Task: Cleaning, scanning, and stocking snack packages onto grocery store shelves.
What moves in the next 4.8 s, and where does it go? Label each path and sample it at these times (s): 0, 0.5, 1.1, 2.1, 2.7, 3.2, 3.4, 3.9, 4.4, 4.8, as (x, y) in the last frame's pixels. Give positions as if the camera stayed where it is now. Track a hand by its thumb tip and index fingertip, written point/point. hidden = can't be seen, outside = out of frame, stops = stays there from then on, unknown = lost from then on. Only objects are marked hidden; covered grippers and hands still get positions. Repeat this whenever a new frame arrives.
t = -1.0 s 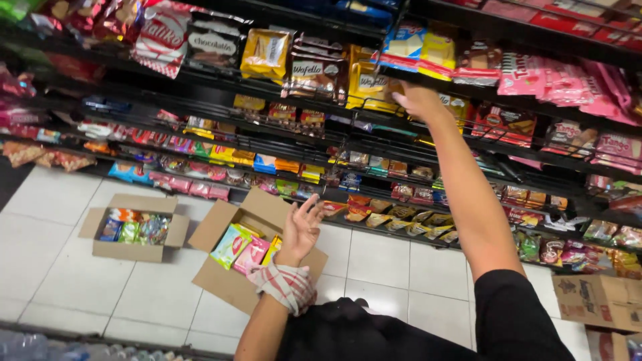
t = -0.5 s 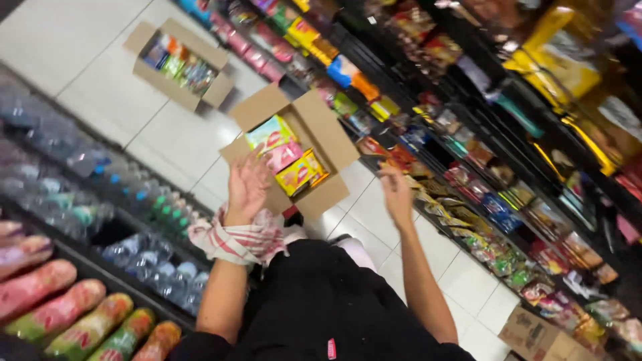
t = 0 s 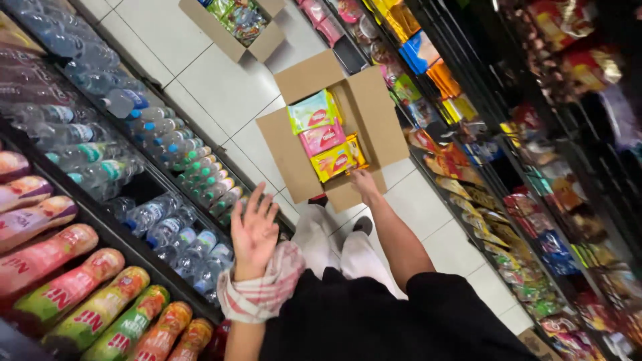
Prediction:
yellow Wafello wafer pack: hidden (343, 140) (363, 132) (477, 267) (484, 255) (473, 313) (461, 303) (453, 292) (438, 287) (451, 283)
red and white checked cloth: (261, 289) (252, 279) (254, 260) (380, 276) (441, 304) (531, 337) (510, 334) (498, 318) (500, 308) (517, 318)
left hand: (238, 203)/(262, 186) (234, 204)/(259, 188) (266, 181)/(290, 171) (468, 248)/(484, 266) (473, 237)/(489, 265) (495, 283)/(518, 322) (489, 280)/(512, 303) (458, 273)/(482, 291) (464, 267)/(481, 282) (473, 269)/(497, 275)
right hand: (352, 172)/(350, 174) (346, 148)/(341, 138) (369, 138)/(371, 130) (420, 289)/(441, 265) (474, 321)/(475, 307) (503, 338)/(532, 339) (490, 340)/(541, 335) (496, 316)/(522, 306) (483, 312)/(523, 307) (489, 319)/(539, 317)

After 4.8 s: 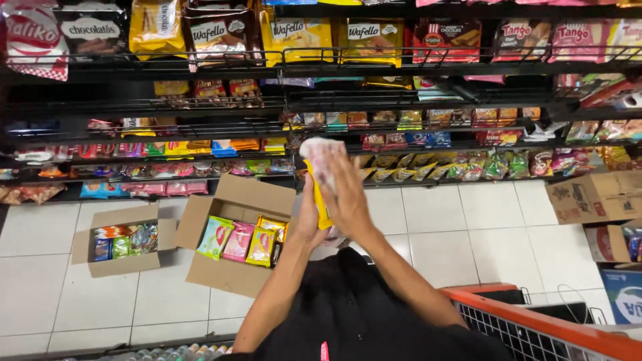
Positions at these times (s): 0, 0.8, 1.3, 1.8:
yellow Wafello wafer pack: (319, 196) (307, 165) (312, 177) (296, 180)
red and white checked cloth: (324, 165) (319, 216) (359, 192) (326, 209)
left hand: (307, 176)/(330, 163) (276, 157)/(315, 143) (290, 166)/(321, 155) (291, 171)/(295, 164)
right hand: (322, 183)/(324, 153) (328, 218)/(312, 202) (374, 180)/(366, 163) (341, 209)/(326, 187)

